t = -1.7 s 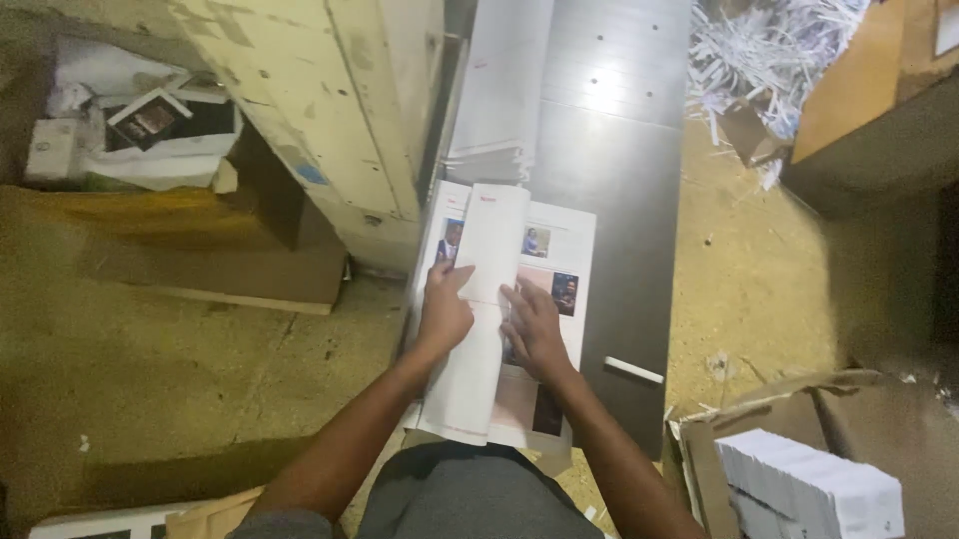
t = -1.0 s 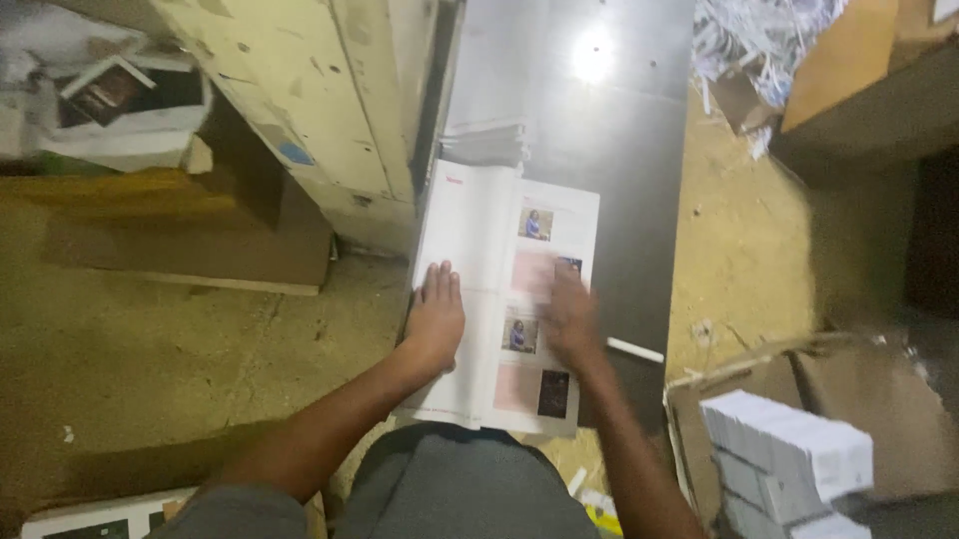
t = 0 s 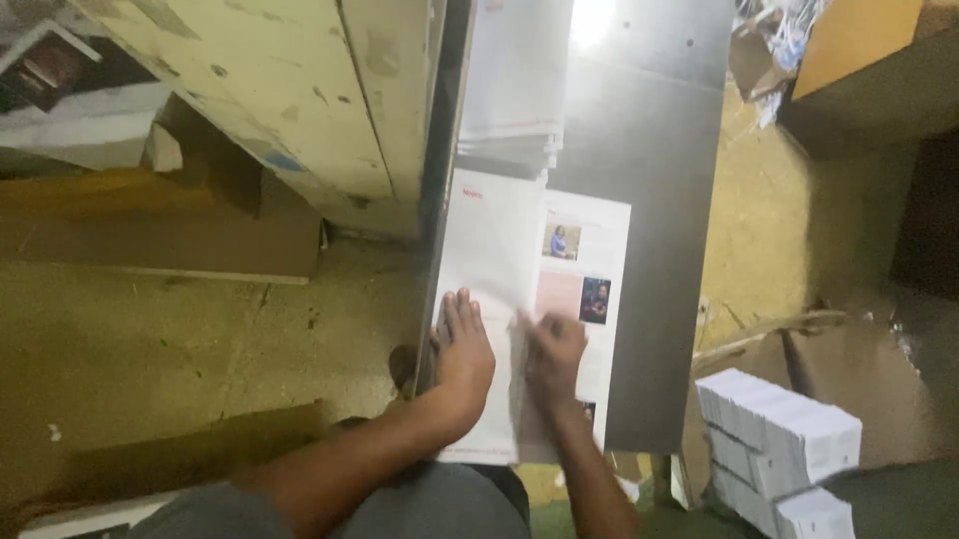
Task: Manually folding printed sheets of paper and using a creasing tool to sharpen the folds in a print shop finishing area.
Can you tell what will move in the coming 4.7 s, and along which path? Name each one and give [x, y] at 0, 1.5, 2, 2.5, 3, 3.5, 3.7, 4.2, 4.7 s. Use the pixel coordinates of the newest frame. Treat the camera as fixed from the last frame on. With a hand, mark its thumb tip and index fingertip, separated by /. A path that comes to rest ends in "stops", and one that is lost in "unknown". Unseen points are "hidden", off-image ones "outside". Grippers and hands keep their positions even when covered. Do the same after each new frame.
white creasing stick: [535, 332] [657, 391] stops
set of printed sheets: [487, 311] [480, 333] [541, 264] [506, 47] [515, 73] stops
set of printed sheets: [581, 299] [581, 299] [581, 299] [581, 299] [581, 299] [516, 328] stops
left hand: [461, 350]/[474, 307] [527, 476]/[508, 477] unknown
right hand: [526, 320]/[535, 341] [552, 387]/[563, 367] [575, 375]/[580, 375] [560, 63]/[560, 56] [596, 428]/[606, 423] [586, 466]/[600, 458] [593, 463]/[585, 482] [551, 458]/[555, 476] [555, 466]/[563, 467]

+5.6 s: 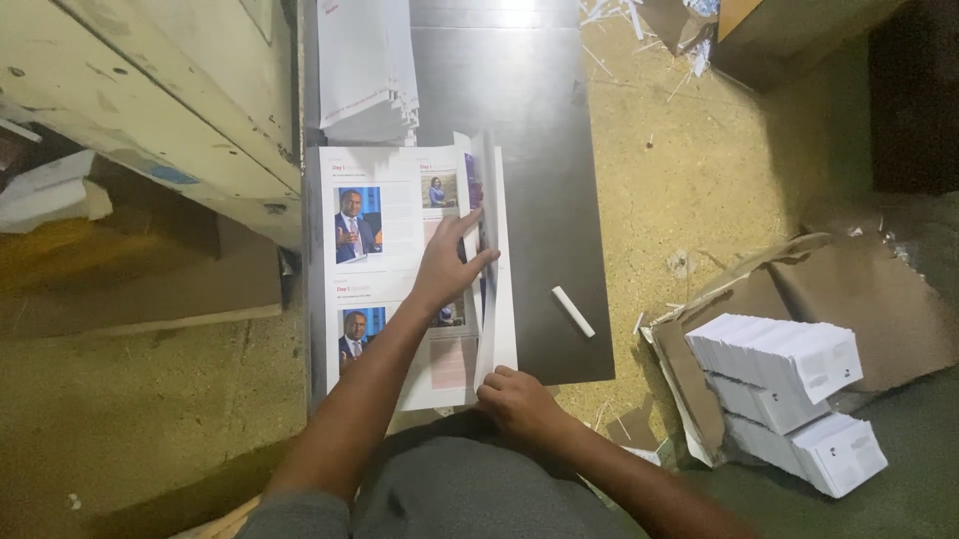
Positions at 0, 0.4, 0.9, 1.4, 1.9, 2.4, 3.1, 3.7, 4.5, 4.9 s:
white creasing stick: [572, 311] [572, 311] [572, 311] [572, 311] [572, 311] [547, 307] [406, 206] [427, 395] [567, 308] [567, 308]
set of printed sheets: [408, 275] [404, 273] [385, 278] [357, 276] [347, 274] [350, 269] [356, 263] [378, 275] [378, 277] [365, 284]
left hand: [495, 246]/[482, 207] [492, 250]/[480, 208] [484, 270]/[483, 232] [373, 287]/[380, 249] [369, 345]/[368, 269] [356, 342]/[364, 270] [366, 309]/[372, 271] [373, 304]/[375, 270] [358, 339]/[357, 306] [371, 366]/[362, 312]
right hand: [481, 404]/[487, 403] [477, 405]/[490, 406] [505, 337]/[507, 329] [402, 293]/[395, 253] [395, 291]/[386, 252] [549, 317]/[542, 307] [403, 203]/[422, 220] [424, 397]/[433, 399] [477, 330]/[492, 311] [408, 338]/[423, 303]

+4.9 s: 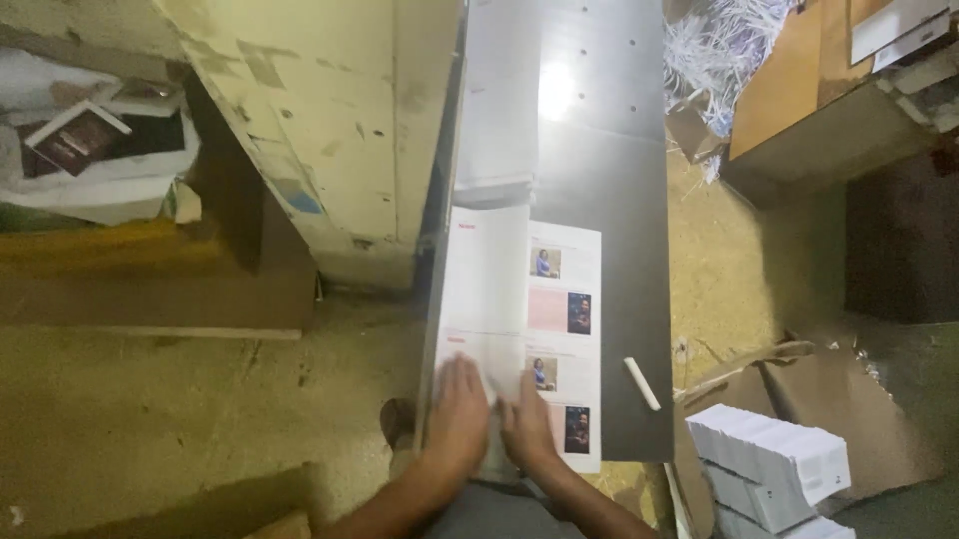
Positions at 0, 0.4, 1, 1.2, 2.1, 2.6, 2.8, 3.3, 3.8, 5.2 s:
set of printed sheets: [482, 337] [551, 65] [495, 118] stops
set of printed sheets: [562, 341] [562, 341] [562, 341] [506, 345] [507, 333] [505, 335] [509, 335] [505, 336] [502, 341] [478, 339]
left hand: [469, 417]/[468, 362] [446, 437]/[460, 406] [543, 384]/[561, 377] [586, 343]/[593, 346] [602, 334]/[574, 290] [601, 329]/[578, 291] [593, 327]/[574, 280] [604, 333]/[584, 287] [571, 343]/[574, 307] [452, 401]/[476, 320]
right hand: [507, 394]/[519, 361] [571, 136]/[585, 119] [605, 344]/[606, 357] [588, 464]/[595, 451] [546, 460]/[554, 472] [556, 474]/[563, 474] [558, 475]/[565, 476] [557, 480]/[564, 477] [594, 407]/[593, 404] [631, 385]/[629, 375]

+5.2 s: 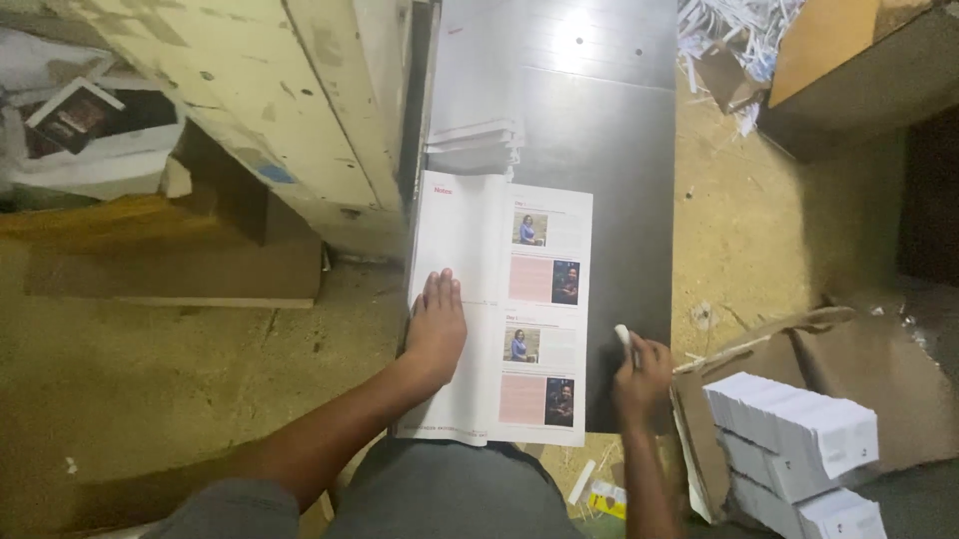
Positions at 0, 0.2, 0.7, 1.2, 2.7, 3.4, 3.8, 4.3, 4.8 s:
white creasing stick: [628, 346] [496, 407] [511, 258] [505, 302] [632, 352] stops
set of printed sheets: [457, 305] [457, 305] [463, 302] [466, 302] [519, 68] [479, 69] stops
set of printed sheets: [545, 311] [545, 311] [545, 311] [545, 311] [545, 311] [545, 311] [489, 307] stops
left hand: [430, 368]/[455, 287] [433, 350]/[454, 284] [443, 329]/[454, 286] [446, 320]/[457, 283] [426, 442]/[444, 413] [495, 387]/[512, 368] [578, 293]/[573, 300] [580, 299]/[591, 277] [586, 300]/[569, 252]
right hand: [624, 353]/[622, 343] [507, 399]/[503, 394] [505, 253]/[509, 267] [505, 301]/[508, 311] [562, 153]/[587, 132] [597, 290]/[601, 297] [573, 433]/[582, 422] [569, 429]/[566, 444] [536, 440]/[543, 443]

